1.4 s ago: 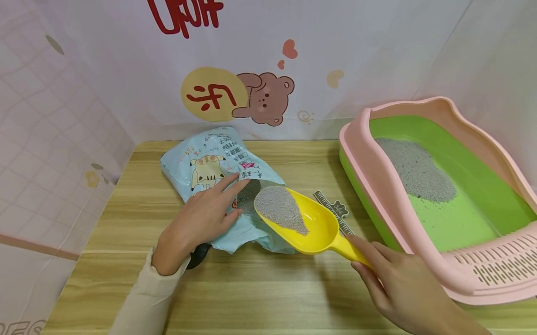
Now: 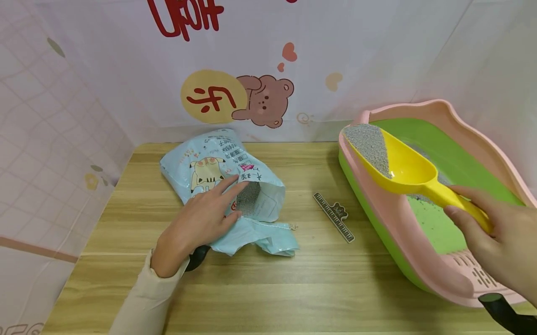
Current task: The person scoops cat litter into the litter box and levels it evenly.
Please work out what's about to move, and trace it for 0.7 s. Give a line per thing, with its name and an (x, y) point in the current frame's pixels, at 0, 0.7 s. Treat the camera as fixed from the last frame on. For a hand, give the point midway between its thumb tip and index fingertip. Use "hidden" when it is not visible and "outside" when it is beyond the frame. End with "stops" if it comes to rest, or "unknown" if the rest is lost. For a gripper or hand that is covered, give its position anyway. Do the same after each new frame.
yellow plastic litter scoop: (411, 169) (440, 163)
right hand: (451, 195) (476, 185)

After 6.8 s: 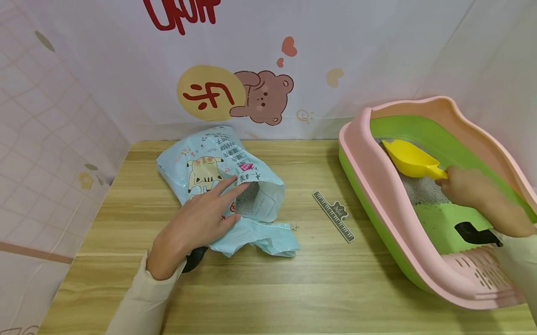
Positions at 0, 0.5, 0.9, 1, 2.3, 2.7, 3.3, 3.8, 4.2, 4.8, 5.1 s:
yellow plastic litter scoop: hidden hidden hidden hidden (431, 209) (443, 195) (460, 171) (441, 160) (396, 170) (353, 181) (344, 180)

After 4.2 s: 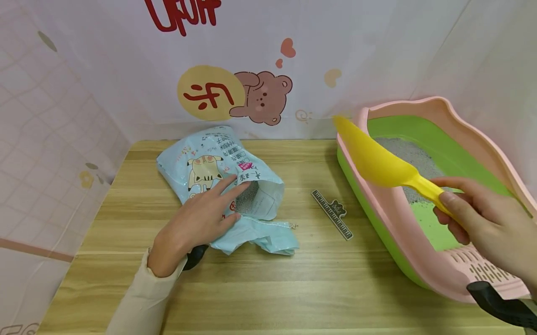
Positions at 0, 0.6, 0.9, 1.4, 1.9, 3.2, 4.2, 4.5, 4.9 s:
yellow plastic litter scoop: (393, 168) (350, 179) (341, 178) (321, 171) (313, 162) (304, 163) (303, 170) (304, 170) (308, 168)
right hand: (439, 192) (388, 198) (369, 205) (346, 199) (334, 183) (321, 184) (308, 202) (309, 203) (312, 195)

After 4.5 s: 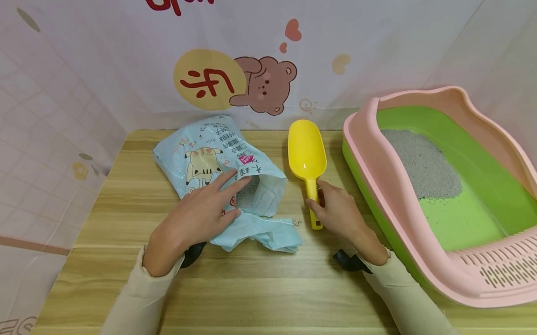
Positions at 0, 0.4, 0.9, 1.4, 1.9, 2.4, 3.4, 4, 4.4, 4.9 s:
light blue cat litter bag: (220, 174) (220, 174) (220, 174) (222, 178) (219, 179) (220, 179) (213, 166) stops
left hand: (244, 195) (243, 198) (210, 214) (213, 215) (201, 222) (199, 228) (189, 203) (178, 188) (210, 198) (214, 201)
right hand: (312, 199) (316, 192) (307, 180) (275, 171) (285, 175) (283, 180) (266, 166) (264, 157) (264, 159) (268, 162)

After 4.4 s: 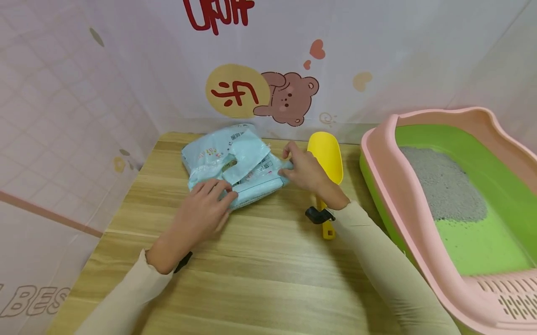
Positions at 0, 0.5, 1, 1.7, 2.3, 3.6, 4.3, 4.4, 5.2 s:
wide metal bag clip: hidden hidden hidden hidden hidden (346, 186) (287, 184) (286, 184) (275, 190)
right hand: (282, 166) (285, 169) (285, 177) (285, 177) (300, 173) (358, 195) (297, 182) (294, 182) (285, 187)

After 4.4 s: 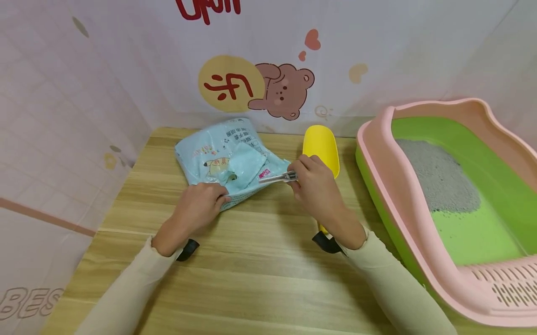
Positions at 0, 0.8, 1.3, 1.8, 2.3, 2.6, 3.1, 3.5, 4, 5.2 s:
wide metal bag clip: (281, 178) (270, 186) (266, 187) (262, 187) (257, 187) (257, 187) (256, 189) (256, 189) (256, 189) (264, 190)
right hand: (290, 177) (281, 182) (279, 181) (275, 181) (271, 180) stops

